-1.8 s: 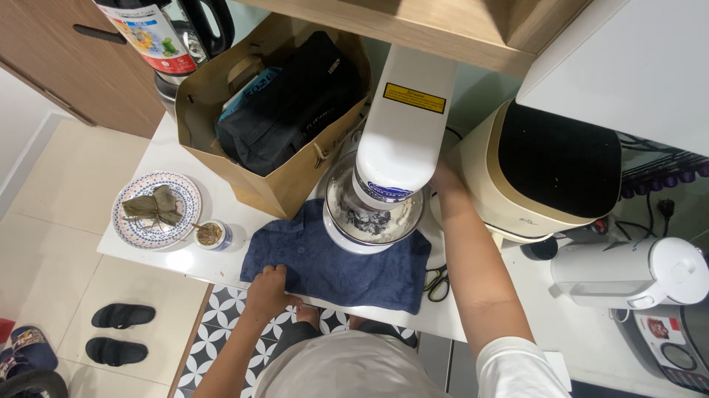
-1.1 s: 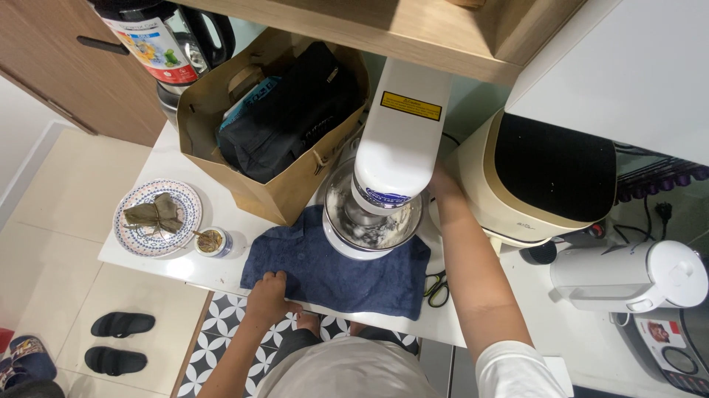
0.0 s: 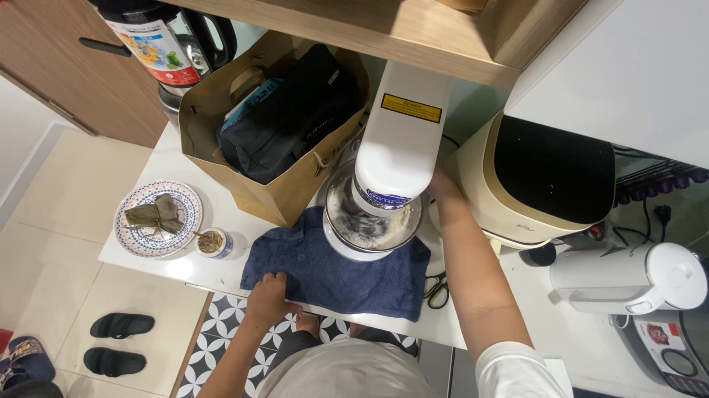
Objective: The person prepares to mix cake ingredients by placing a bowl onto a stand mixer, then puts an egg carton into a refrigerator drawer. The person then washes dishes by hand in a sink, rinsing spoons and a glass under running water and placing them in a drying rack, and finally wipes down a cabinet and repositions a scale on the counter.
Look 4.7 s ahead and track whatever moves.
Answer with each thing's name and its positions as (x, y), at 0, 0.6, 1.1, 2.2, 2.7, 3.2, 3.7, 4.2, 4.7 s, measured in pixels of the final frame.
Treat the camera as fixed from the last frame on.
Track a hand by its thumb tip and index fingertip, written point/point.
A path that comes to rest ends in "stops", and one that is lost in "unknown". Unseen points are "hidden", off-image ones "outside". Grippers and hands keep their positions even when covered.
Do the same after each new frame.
right hand: (409, 152)/(408, 150) (406, 152)/(407, 149) (406, 152)/(407, 147) (423, 300)/(429, 294) outside outside outside outside outside

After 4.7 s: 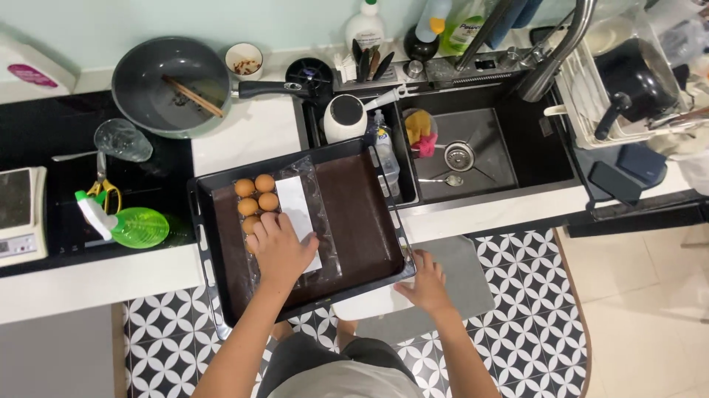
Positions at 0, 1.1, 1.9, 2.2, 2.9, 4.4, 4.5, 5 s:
clear plastic egg carton with eggs: (264, 227) (264, 227) (264, 227) (274, 231) (276, 233) (278, 229) stops
white trash bin lid: (374, 302) (395, 305) (395, 293) stops
left hand: (314, 235)/(284, 223) (382, 295)/(382, 291) (237, 230)/(225, 231) (254, 247)/(260, 242) (248, 221)/(252, 224) (271, 256)/(277, 259) (273, 256)/(277, 258) (279, 278)/(283, 275)
right hand: (397, 289)/(412, 252) (417, 315)/(420, 301) (373, 252)/(372, 243) (272, 279)/(285, 220) (271, 277)/(281, 219) (280, 267)/(287, 218) (279, 268)/(288, 218) (283, 265)/(297, 217)

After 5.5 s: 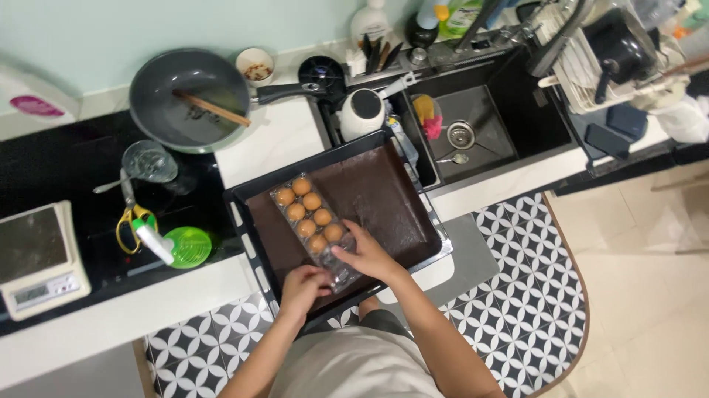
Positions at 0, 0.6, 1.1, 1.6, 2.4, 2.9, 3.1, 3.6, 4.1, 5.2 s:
clear plastic egg carton with eggs: (316, 230) (389, 253) (567, 263) (675, 197) outside outside outside outside outside outside
left hand: (329, 273)/(330, 274) (374, 235)/(368, 219) (566, 236)/(561, 237) (677, 178)/(670, 182) outside outside outside outside outside outside
right hand: (334, 251)/(344, 220) (418, 289)/(405, 251) (664, 290)/(645, 268) outside outside outside outside outside outside outside

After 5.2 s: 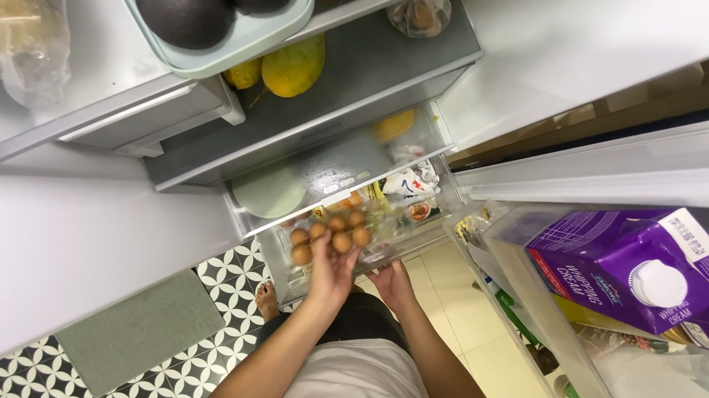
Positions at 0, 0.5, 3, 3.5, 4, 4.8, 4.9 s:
clear plastic egg carton with eggs: (349, 229) (355, 207) hidden hidden hidden hidden hidden
left hand: (327, 235)/(336, 234) (354, 201)/(367, 200) unknown
right hand: (392, 250)/(379, 244) (390, 261)/(366, 255) unknown

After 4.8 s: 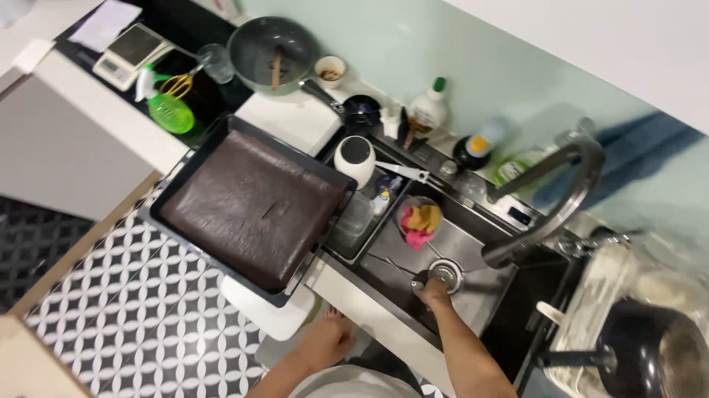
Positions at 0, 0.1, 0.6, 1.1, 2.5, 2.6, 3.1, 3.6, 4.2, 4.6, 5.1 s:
metal spoon: (405, 274) (405, 272) (436, 283) (436, 291) (422, 297) (437, 294) stops
long metal spoon: hidden hidden hidden (203, 62) (347, 184) (384, 220) (394, 230) (405, 241) stops
clear drinking glass: (216, 63) (216, 63) (216, 63) (220, 68) (369, 209) (398, 249) (414, 263) (426, 250) stops
pink dishcloth: (417, 233) (417, 233) (417, 233) (417, 233) (417, 233) (417, 233) (417, 233) (422, 231) (432, 193) (430, 208) (443, 211)
left hand: (352, 341)/(342, 340) (348, 347)/(339, 345) (307, 235)/(303, 232) (207, 71)/(213, 85) (360, 211)/(357, 226) (392, 246)/(392, 249) (399, 274)/(394, 282) (416, 228)/(417, 229) (442, 191)/(432, 178) (435, 188)/(429, 187) (458, 182)/(459, 179)
right hand: (412, 287)/(430, 289) (414, 287)/(423, 289) (434, 282)/(435, 282) (461, 304)/(457, 301) (442, 296)/(444, 292) (469, 267)/(465, 277) (592, 182)/(573, 174) (632, 150)/(607, 143) (634, 133)/(603, 126) (499, 233)/(493, 233) (467, 233)/(446, 221)

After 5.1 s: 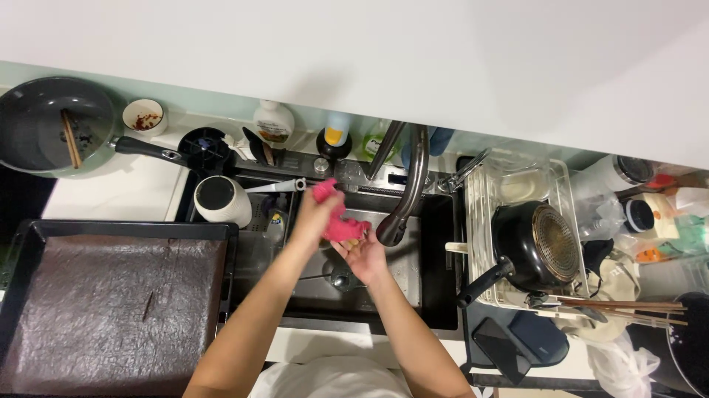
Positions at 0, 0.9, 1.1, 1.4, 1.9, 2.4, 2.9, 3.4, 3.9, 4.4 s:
metal spoon: (375, 286) (375, 286) (375, 286) (375, 286) (349, 283) (360, 283) (375, 284) (389, 281) (387, 281) (391, 285)
pink dishcloth: (339, 218) (351, 233) (360, 253) (347, 273) (340, 272) (333, 271) (369, 261) (366, 263) (363, 265) (360, 267)
left hand: (336, 190)/(336, 185) (364, 246)/(366, 240) (360, 257)/(360, 244) (351, 276)/(348, 267) (334, 286)/(334, 282) (336, 284)/(325, 268) (370, 261)/(370, 252) (382, 263)/(379, 262) (373, 252)/(364, 252) (377, 259)/(376, 257)
right hand: (370, 226)/(347, 224) (365, 240)/(350, 236) (374, 232)/(354, 232) (377, 261)/(376, 262) (348, 283)/(352, 288) (367, 274)/(374, 273) (367, 278)/(365, 271) (373, 279)/(370, 279) (368, 280)/(365, 281) (380, 265)/(374, 271)

